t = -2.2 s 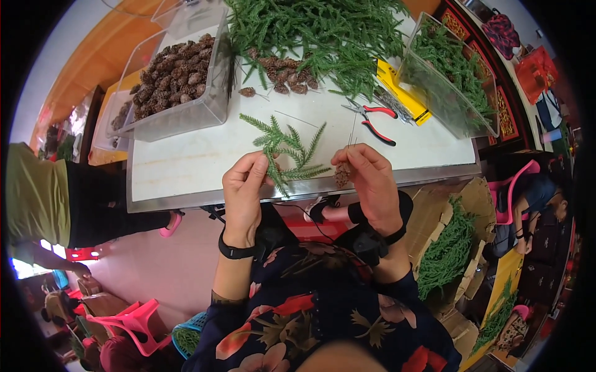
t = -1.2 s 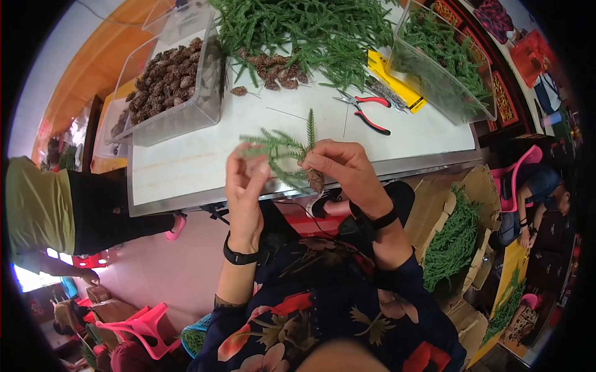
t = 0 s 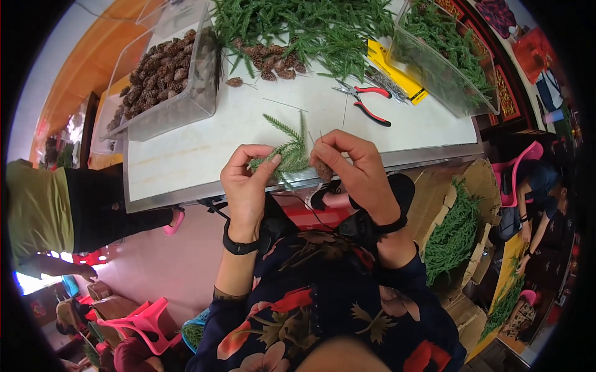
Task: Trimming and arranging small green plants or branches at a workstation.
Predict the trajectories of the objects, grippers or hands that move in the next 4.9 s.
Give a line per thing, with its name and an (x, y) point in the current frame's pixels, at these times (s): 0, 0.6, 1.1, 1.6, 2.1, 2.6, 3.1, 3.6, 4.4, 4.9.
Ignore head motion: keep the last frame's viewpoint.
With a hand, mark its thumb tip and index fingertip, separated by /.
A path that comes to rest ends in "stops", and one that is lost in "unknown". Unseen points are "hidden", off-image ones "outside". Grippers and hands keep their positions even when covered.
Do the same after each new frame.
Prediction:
small green pine sprig wreath: (289, 156) (291, 157) (295, 159) (297, 156) (296, 151) (296, 154) (300, 159) (305, 164) (311, 170) (310, 173)
brown pine cone with wire: (324, 170) (313, 179) (318, 175) (321, 172) (316, 172) (311, 171) (306, 170) (305, 175) (313, 187) hidden
left hand: (277, 157)/(269, 148) (278, 160)/(270, 139) (290, 163)/(287, 150) (286, 157)/(288, 150) (287, 155)/(285, 146) (288, 160)/(288, 150) (289, 158)/(293, 149) (291, 163)/(297, 152) (298, 164)/(299, 173) (314, 176)/(311, 172)
right hand: (321, 150)/(316, 159) (308, 160)/(307, 163) (315, 154)/(308, 164) (322, 149)/(315, 158) (314, 161)/(318, 164) (310, 161)/(318, 167) (309, 160)/(313, 163) (308, 182)/(322, 156) (308, 194)/(328, 172) (309, 192)/(332, 167)

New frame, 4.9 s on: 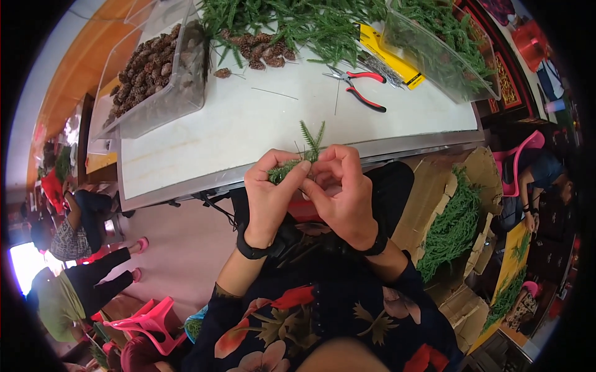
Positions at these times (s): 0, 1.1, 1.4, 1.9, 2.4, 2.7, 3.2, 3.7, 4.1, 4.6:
small green pine sprig wreath: (300, 163) (304, 182) (304, 185) (306, 202) (304, 207) (304, 191) (302, 189) (304, 188) (300, 192) (296, 185)
brown pine cone with wire: hidden (300, 195) (299, 195) (289, 206) (287, 209) (291, 199) (291, 198) (288, 201) (285, 204) (288, 200)
left hand: (304, 166)/(302, 162) (298, 172)/(303, 168) (298, 172)/(305, 170) (293, 179)/(301, 178) (293, 184)/(304, 176) (297, 178)/(301, 176) (294, 176)/(298, 174) (304, 180)/(307, 178) (294, 176)/(298, 174) (296, 176)/(297, 177)
right hand: (299, 182)/(323, 156) (309, 168)/(308, 165) (305, 167)/(306, 167) (318, 174)/(305, 173) (311, 182)/(301, 180) (308, 172)/(305, 167) (316, 168)/(308, 155) (315, 171)/(303, 166) (317, 169)/(306, 165) (319, 174)/(310, 161)

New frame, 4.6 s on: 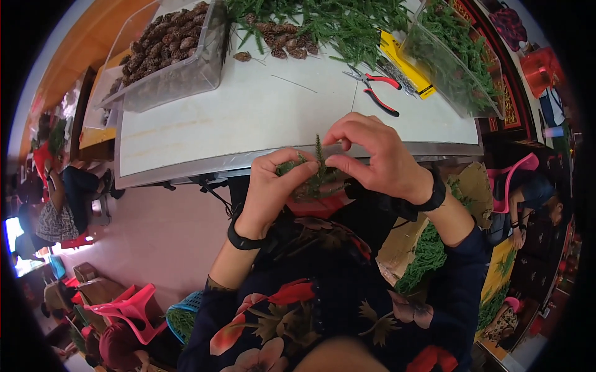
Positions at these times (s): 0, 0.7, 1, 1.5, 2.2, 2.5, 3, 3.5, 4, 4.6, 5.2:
small green pine sprig wreath: (312, 176) (315, 171) (321, 178) (319, 188) (303, 177) (301, 183) (308, 197) (308, 200) (309, 200) (302, 164) (298, 166)
brown pine cone with wire: (302, 190) (304, 189) (306, 188) (304, 196) (287, 183) (280, 184) (286, 192) (285, 194) (286, 192) (285, 185) (285, 179)
red and black pliers: (373, 86) (373, 86) (373, 86) (373, 86) (368, 86) (367, 107) (342, 152) (342, 151) (338, 153) (335, 153) (337, 163)
left hand: (312, 167)/(312, 168) (316, 166)/(316, 165) (315, 165)/(317, 167) (317, 175)/(321, 175) (295, 157)/(300, 152) (288, 156)/(296, 151) (298, 164)/(302, 158) (297, 166)/(304, 160) (297, 167)/(303, 161) (295, 151)/(295, 149) (288, 152)/(292, 146)
right hand: (336, 167)/(330, 153) (339, 160)/(337, 156) (342, 155)/(336, 149) (335, 173)/(332, 165) (373, 96)/(368, 77) (369, 116)/(365, 107) (351, 150)/(340, 140) (352, 147)/(337, 137) (344, 154)/(340, 143) (337, 167)/(341, 162) (339, 185)/(335, 157)

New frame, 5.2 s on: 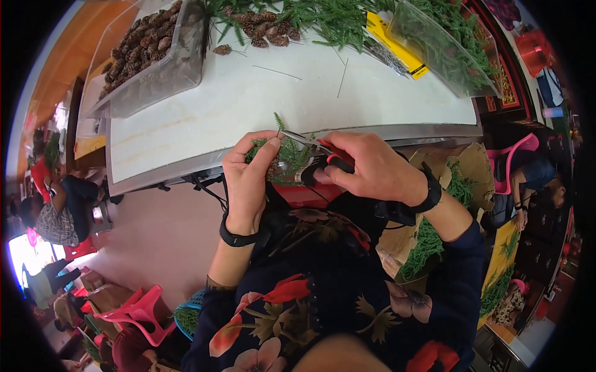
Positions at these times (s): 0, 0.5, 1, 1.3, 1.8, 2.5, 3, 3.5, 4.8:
small green pine sprig wreath: (286, 156) (293, 181) (297, 186) (300, 179) (293, 160) (293, 161) (294, 161) (295, 156) (299, 164)
brown pine cone with wire: (273, 171) (268, 177) (273, 180) (277, 174) (274, 166) (275, 167) (277, 165) hidden (285, 171)
red and black pliers: (326, 151) (328, 152) (329, 153) (332, 150) (334, 152) (331, 153) (330, 143) (341, 136) (343, 154)
left hand: (274, 142)/(278, 136) (277, 151)/(286, 145) (284, 155)/(295, 153) (284, 151)/(294, 150) (278, 144)/(284, 139) (280, 143)/(284, 137) (279, 142)/(288, 137) (283, 145)/(290, 132) (288, 152)/(294, 137)
right hand: (330, 174)/(324, 145) (340, 169)/(323, 142) (337, 171)/(322, 147) (335, 167)/(328, 146) (334, 171)/(332, 147) (331, 168)/(328, 149) (332, 158)/(331, 136) (356, 149)/(345, 112) (334, 174)/(332, 153)

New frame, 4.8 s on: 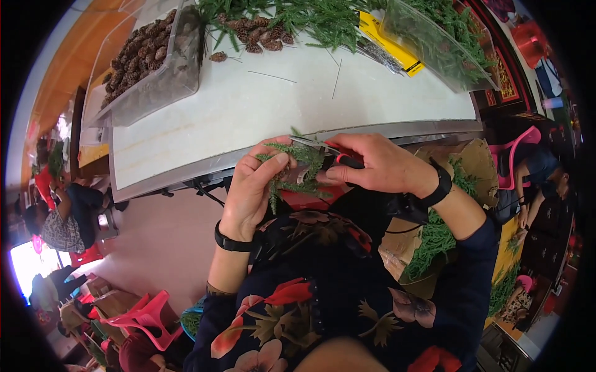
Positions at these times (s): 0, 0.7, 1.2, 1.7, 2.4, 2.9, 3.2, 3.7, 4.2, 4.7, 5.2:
small green pine sprig wreath: (295, 166) (298, 185) (299, 170) (297, 174) (304, 196) (300, 178) (299, 178) (294, 167) (298, 165) (324, 113) hidden
brown pine cone with wire: (282, 173) (282, 178) hidden hidden (282, 186) (286, 175) (283, 173) (285, 167) (287, 161) (319, 112) hidden
red and black pliers: (335, 153) (335, 168) (338, 159) (333, 163) (341, 162) (332, 162) (339, 157) (334, 156) (337, 165) (387, 133) (505, 47)
left hand: (284, 154)/(290, 140) (282, 162)/(300, 147) (285, 161)/(289, 148) (287, 164)/(289, 153) (281, 167)/(300, 163) (286, 161)/(297, 157) (283, 160)/(293, 153) (281, 153)/(285, 146) (290, 169)/(290, 149) (274, 158)/(261, 131) (259, 137)/(251, 124)
right hand: (330, 175)/(328, 153) (330, 187)/(327, 167) (339, 176)/(335, 155) (334, 181)/(333, 162) (341, 174)/(327, 152) (328, 185)/(320, 163) (339, 180)/(329, 156) (330, 179)/(329, 156) (330, 183)/(333, 163) (364, 144)/(367, 123) (492, 38)/(497, 44)

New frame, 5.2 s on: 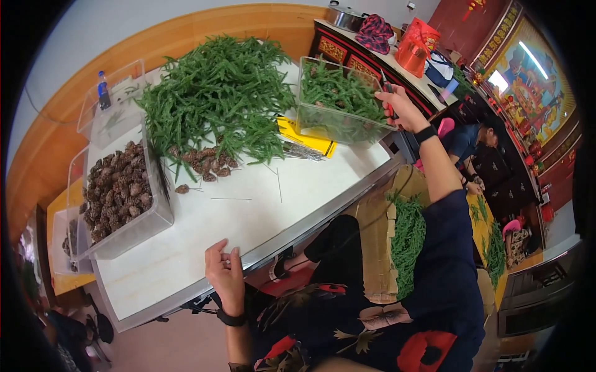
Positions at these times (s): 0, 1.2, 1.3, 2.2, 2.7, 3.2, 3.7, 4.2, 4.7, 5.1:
red and black pliers: (388, 93) (300, 169) stops
brown pine cone with wire: (182, 189) (182, 189) (182, 189) (182, 189) (232, 238) (273, 230) (300, 208) (299, 208) (302, 209) (282, 244)
small green pine sprig wreath: hidden hidden hidden hidden hidden hidden hidden (259, 144) (236, 169) (232, 225)
left hand: (236, 251)/(226, 242) (232, 248)/(226, 244) (233, 249)/(226, 245) (235, 249)/(228, 242) (238, 241)/(228, 227) (274, 234)/(276, 227) (265, 162)/(255, 156) (259, 133)/(250, 133) (232, 191)/(236, 181) (234, 246)/(235, 233)
right hand: (377, 92)/(383, 92) (242, 184)/(243, 173) (216, 187)/(217, 179) (202, 185)/(206, 183) (248, 220)/(253, 228) (271, 221)/(269, 220) (303, 194)/(301, 196) (303, 195)/(300, 197) (305, 195)/(303, 197) (284, 229)/(282, 230)

